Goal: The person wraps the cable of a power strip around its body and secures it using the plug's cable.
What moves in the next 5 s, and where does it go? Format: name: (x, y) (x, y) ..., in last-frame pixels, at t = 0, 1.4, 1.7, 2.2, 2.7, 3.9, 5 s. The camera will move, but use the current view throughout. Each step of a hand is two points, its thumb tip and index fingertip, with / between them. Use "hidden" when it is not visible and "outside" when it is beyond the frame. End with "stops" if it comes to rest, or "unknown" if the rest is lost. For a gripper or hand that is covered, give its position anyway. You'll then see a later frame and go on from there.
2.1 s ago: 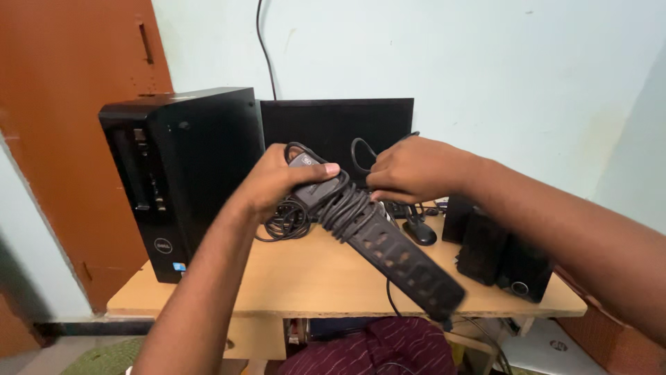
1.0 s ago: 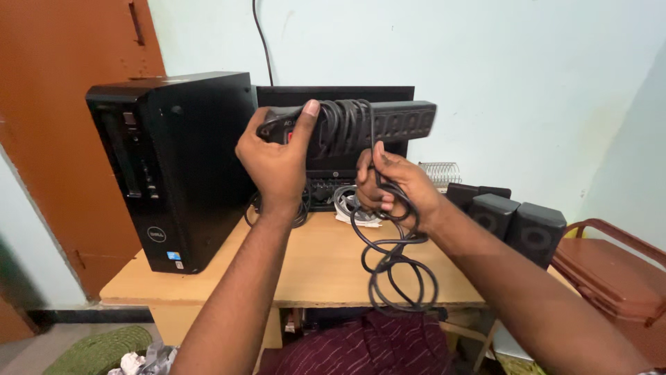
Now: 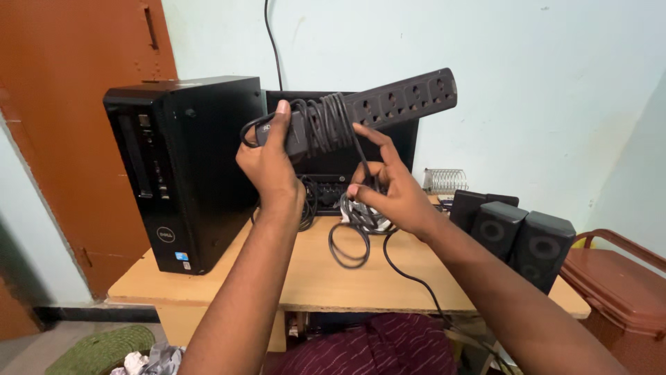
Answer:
black power strip with cable: (356, 115) (408, 134) (403, 127) (412, 113) (398, 123) (424, 131) (382, 120)
left hand: (283, 106)/(285, 118) (330, 139)/(335, 144) (326, 133)/(332, 139) (361, 149)/(352, 129) (367, 187)/(368, 108) (368, 183)/(368, 118) (377, 184)/(344, 126)
right hand: (351, 190)/(359, 124) (391, 148)/(387, 177) (393, 140)/(400, 185) (412, 123)/(396, 150) (405, 131)/(388, 156) (401, 143)/(402, 181) (380, 192)/(379, 180)

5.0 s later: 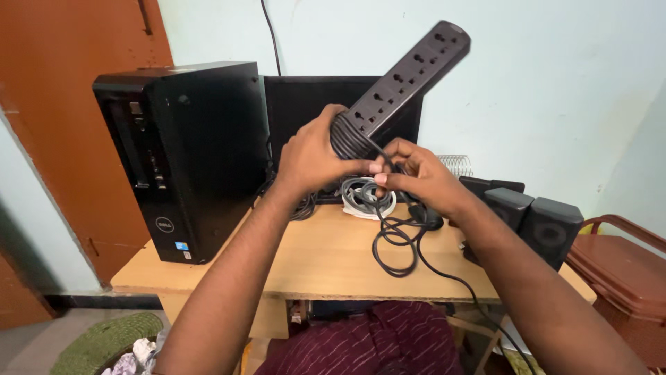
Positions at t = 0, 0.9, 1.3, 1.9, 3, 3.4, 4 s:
black power strip with cable: (383, 102) (312, 72) (250, 57) (258, 49) (285, 109) (347, 135) (315, 133)
left hand: (377, 169)/(343, 109) (332, 105)/(294, 107) (279, 86)/(229, 88) (287, 79)/(232, 75) (305, 129)/(273, 135) (358, 166)/(320, 150) (328, 165)/(296, 160)
right hand: (381, 178)/(380, 166) (375, 197)/(377, 178) (387, 246)/(397, 203) (415, 213)/(412, 192) (379, 199)/(379, 185) (346, 196)/(357, 165) (370, 221)/(381, 229)

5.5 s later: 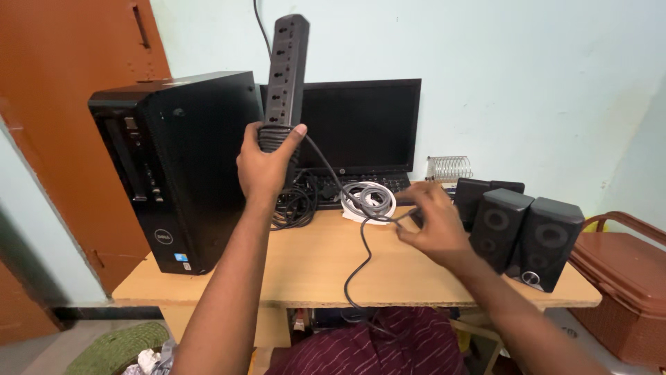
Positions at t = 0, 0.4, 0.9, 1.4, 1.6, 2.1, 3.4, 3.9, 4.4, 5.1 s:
black power strip with cable: (283, 104) (294, 116) (322, 143) (303, 163) (261, 138) (273, 90) (417, 201) (409, 229) (376, 228) (346, 195)
left hand: (304, 129)/(271, 130) (312, 138)/(287, 144) (318, 150)/(320, 164) (308, 185)/(276, 173) (282, 159)/(245, 156) (295, 114)/(268, 119) (379, 236)/(375, 202) (364, 258)/(362, 209) (355, 251)/(343, 207) (334, 223)/(336, 168)
right hand: (395, 230)/(400, 202) (378, 248)/(363, 240) (381, 234)/(378, 224) (422, 213)/(420, 206) (437, 218)/(434, 222) (384, 268)/(379, 248) (396, 196)/(396, 188) (387, 202)/(391, 197) (372, 197)/(388, 193) (374, 184)/(376, 195)

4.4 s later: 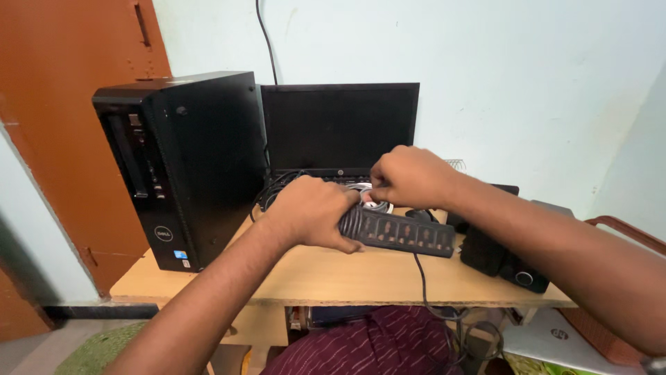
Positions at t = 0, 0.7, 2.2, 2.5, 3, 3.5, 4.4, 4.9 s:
black power strip with cable: (377, 229) (347, 197) (392, 173) (412, 262) (354, 213) (361, 205) (337, 185) (316, 133)
left hand: (356, 252)/(344, 208) (335, 224)/(338, 170) (353, 205)/(364, 194) (352, 268)/(370, 253) (346, 242)/(349, 182) (348, 228)/(353, 163) (323, 214)/(314, 165) (318, 163)/(288, 138)
right hand: (373, 199)/(388, 195) (375, 186)/(377, 198) (385, 204)/(380, 195) (389, 220)/(384, 208) (372, 195)/(387, 206) (363, 184)/(374, 190) (395, 156)/(399, 169) (397, 188)/(393, 193)

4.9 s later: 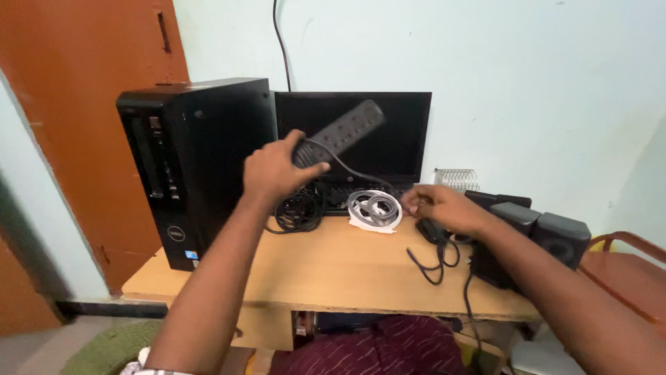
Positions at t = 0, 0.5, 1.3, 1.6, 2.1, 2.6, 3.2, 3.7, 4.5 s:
black power strip with cable: (328, 141) (347, 141) (386, 165) (406, 224) (383, 268) (346, 220) (361, 170) (372, 185) (409, 233)
left hand: (328, 170)/(300, 146) (349, 173)/(317, 142) (350, 191)/(350, 172) (362, 237)/(373, 215) (360, 275)/(359, 248) (341, 240)/(334, 204) (354, 193)/(333, 174) (355, 200)/(353, 196) (351, 237)/(383, 242)
right hand: (407, 198)/(402, 203) (371, 186)/(367, 183) (378, 207)/(372, 195) (375, 218)/(389, 220) (383, 245)/(383, 225) (370, 215)/(360, 206) (373, 203)/(360, 208) (373, 218)/(374, 226) (408, 235)/(404, 227)

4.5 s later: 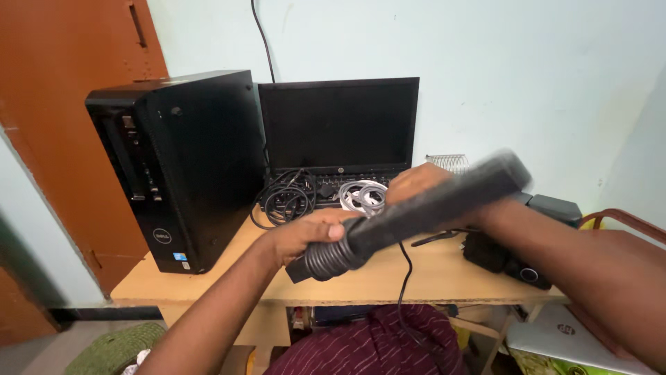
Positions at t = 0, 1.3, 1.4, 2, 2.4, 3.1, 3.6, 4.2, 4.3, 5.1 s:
black power strip with cable: (401, 221) (365, 209) (367, 207) (301, 144) (313, 185) (323, 193) (322, 195) (323, 194) (324, 189) (331, 186)
left hand: (341, 228)/(375, 231) (354, 236)/(349, 182) (352, 232)/(348, 181) (305, 171)/(275, 138) (322, 204)/(293, 192) (325, 211)/(298, 201) (326, 212)/(300, 201) (329, 215)/(301, 201) (330, 210)/(303, 199) (328, 198)/(332, 195)
right hand: (400, 222)/(395, 214) (404, 189)/(415, 204) (411, 199)/(424, 211) (375, 218)/(375, 213) (376, 233)/(376, 247) (374, 237)/(380, 255) (374, 237)/(380, 256) (381, 234)/(390, 248) (379, 236)/(387, 252) (369, 226)/(362, 225)

